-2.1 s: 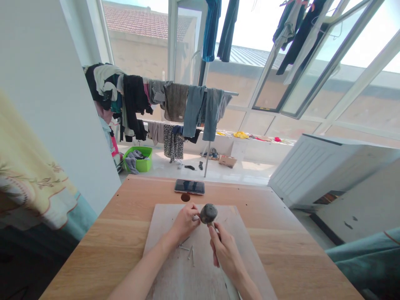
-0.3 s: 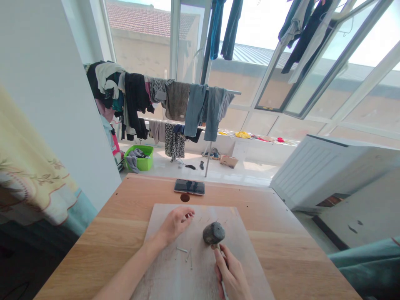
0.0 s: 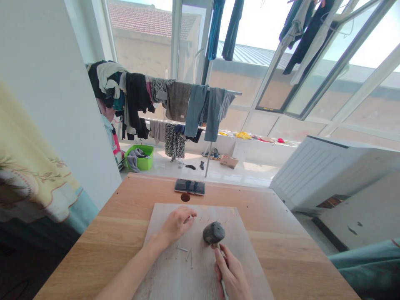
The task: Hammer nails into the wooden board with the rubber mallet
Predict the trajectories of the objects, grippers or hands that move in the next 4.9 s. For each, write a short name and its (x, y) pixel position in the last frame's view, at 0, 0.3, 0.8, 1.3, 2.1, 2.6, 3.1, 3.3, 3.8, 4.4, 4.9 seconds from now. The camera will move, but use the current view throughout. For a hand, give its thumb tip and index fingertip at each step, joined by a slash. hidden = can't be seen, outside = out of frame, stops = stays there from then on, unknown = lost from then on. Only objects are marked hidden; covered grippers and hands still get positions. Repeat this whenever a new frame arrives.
rubber mallet: (216, 246) (216, 237) (202, 224) (201, 227) (213, 249) (213, 249) (213, 249) (213, 249) (202, 226) (195, 227) (211, 252)
metal nail: (183, 249) (183, 249) (183, 249) (183, 249) (182, 228) (181, 217) (185, 217) (185, 217) (185, 216) (185, 216) (185, 220)
left hand: (192, 219)/(196, 219) (191, 220)/(197, 212) (190, 221)/(196, 210) (190, 221)/(196, 211) (175, 242)/(179, 243) (177, 222)/(182, 222) (184, 219)/(188, 222) (185, 218)/(190, 219) (185, 220)/(190, 212) (183, 221)/(190, 214) (192, 258)/(199, 256)
right hand: (214, 248)/(209, 250) (215, 239)/(209, 243) (199, 224)/(196, 226) (199, 230)/(196, 232) (212, 252)/(206, 252) (212, 253)/(205, 253) (212, 253)/(205, 253) (212, 253)/(206, 252) (200, 229)/(195, 231) (193, 231)/(189, 235) (210, 256)/(204, 258)

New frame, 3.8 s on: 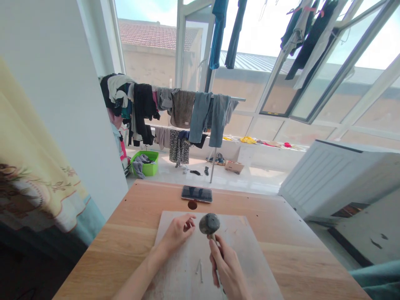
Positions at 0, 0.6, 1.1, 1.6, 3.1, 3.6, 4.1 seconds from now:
rubber mallet: (211, 236) (205, 237) (221, 264) (222, 264) hidden hidden (216, 253)
metal nail: (198, 268) (198, 268) (201, 267) (203, 266) (184, 230) (185, 226) (184, 225)
left hand: (193, 229)/(198, 221) (191, 230)/(198, 222) (203, 271)/(210, 269) (201, 271)/(197, 275) (182, 231)/(187, 230) (188, 226)/(190, 227) (185, 229)/(191, 222)
right hand: (210, 239)/(204, 241) (203, 241)/(199, 245) (221, 269)/(214, 270) (221, 269)/(212, 270) unknown

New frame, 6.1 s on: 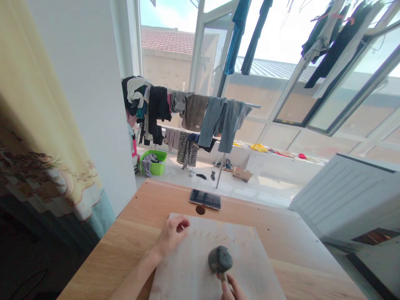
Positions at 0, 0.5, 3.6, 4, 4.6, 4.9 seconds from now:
rubber mallet: hidden (210, 254) outside stops
pale wooden board: (214, 269) (214, 269) (305, 299) outside (220, 293) (202, 288)
left hand: (188, 228)/(190, 229) (186, 231)/(190, 225) outside outside outside outside/(174, 274)

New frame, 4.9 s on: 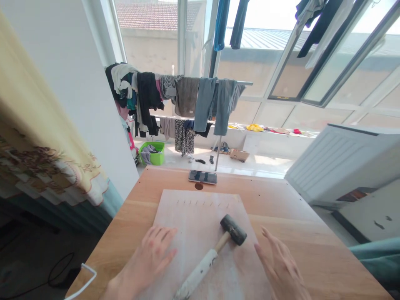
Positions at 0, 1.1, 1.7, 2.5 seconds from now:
left hand: (174, 250)/(179, 233) (181, 197)/(182, 192) (188, 198)/(190, 197) (200, 198)/(201, 196)
right hand: (258, 252)/(257, 233) (228, 202)/(222, 200) (222, 199)/(216, 201) (206, 200)/(204, 206)

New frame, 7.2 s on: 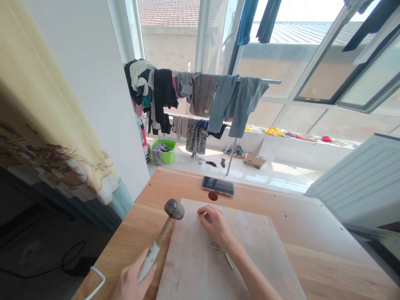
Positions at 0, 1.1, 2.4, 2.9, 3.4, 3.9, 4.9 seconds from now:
rubber mallet: (162, 234) (175, 224) (170, 233) (167, 234) (171, 232) (194, 229) (185, 228)
left hand: (150, 263)/(153, 248) (165, 249)/(168, 235) (157, 261)/(162, 245) (153, 263)/(159, 247) (157, 261)/(162, 244) (173, 255)/(183, 237) (175, 257)/(177, 242)
right hand: (201, 215)/(197, 216) (201, 218)/(198, 209) (221, 250)/(210, 246) (211, 218)/(206, 217) (209, 219)/(204, 217) (213, 222)/(206, 209) (221, 216)/(216, 214)

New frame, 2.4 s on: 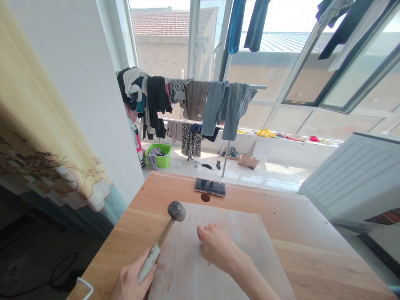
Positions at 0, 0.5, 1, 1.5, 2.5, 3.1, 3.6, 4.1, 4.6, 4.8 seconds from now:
rubber mallet: (163, 236) (160, 237) (163, 235) (186, 231) (177, 230) (180, 229) (193, 232) (188, 232) stops
metal nail: hidden hidden hidden hidden (222, 248) hidden hidden (217, 244) (213, 219) (212, 219)
left hand: (149, 264)/(155, 249) (146, 266)/(152, 251) (149, 264)/(154, 248) (166, 257)/(176, 239) (167, 259)/(170, 244) (168, 258)/(173, 241) (174, 258)/(184, 239) (174, 261)/(178, 243) stops
right hand: (212, 249)/(201, 246) (202, 219)/(198, 218) (200, 220)/(196, 218) (204, 223)/(198, 211) (212, 216)/(207, 214) (208, 222)/(203, 218) (210, 223)/(204, 213) (228, 251)/(218, 242) (215, 219)/(212, 220) (214, 222)/(211, 222)

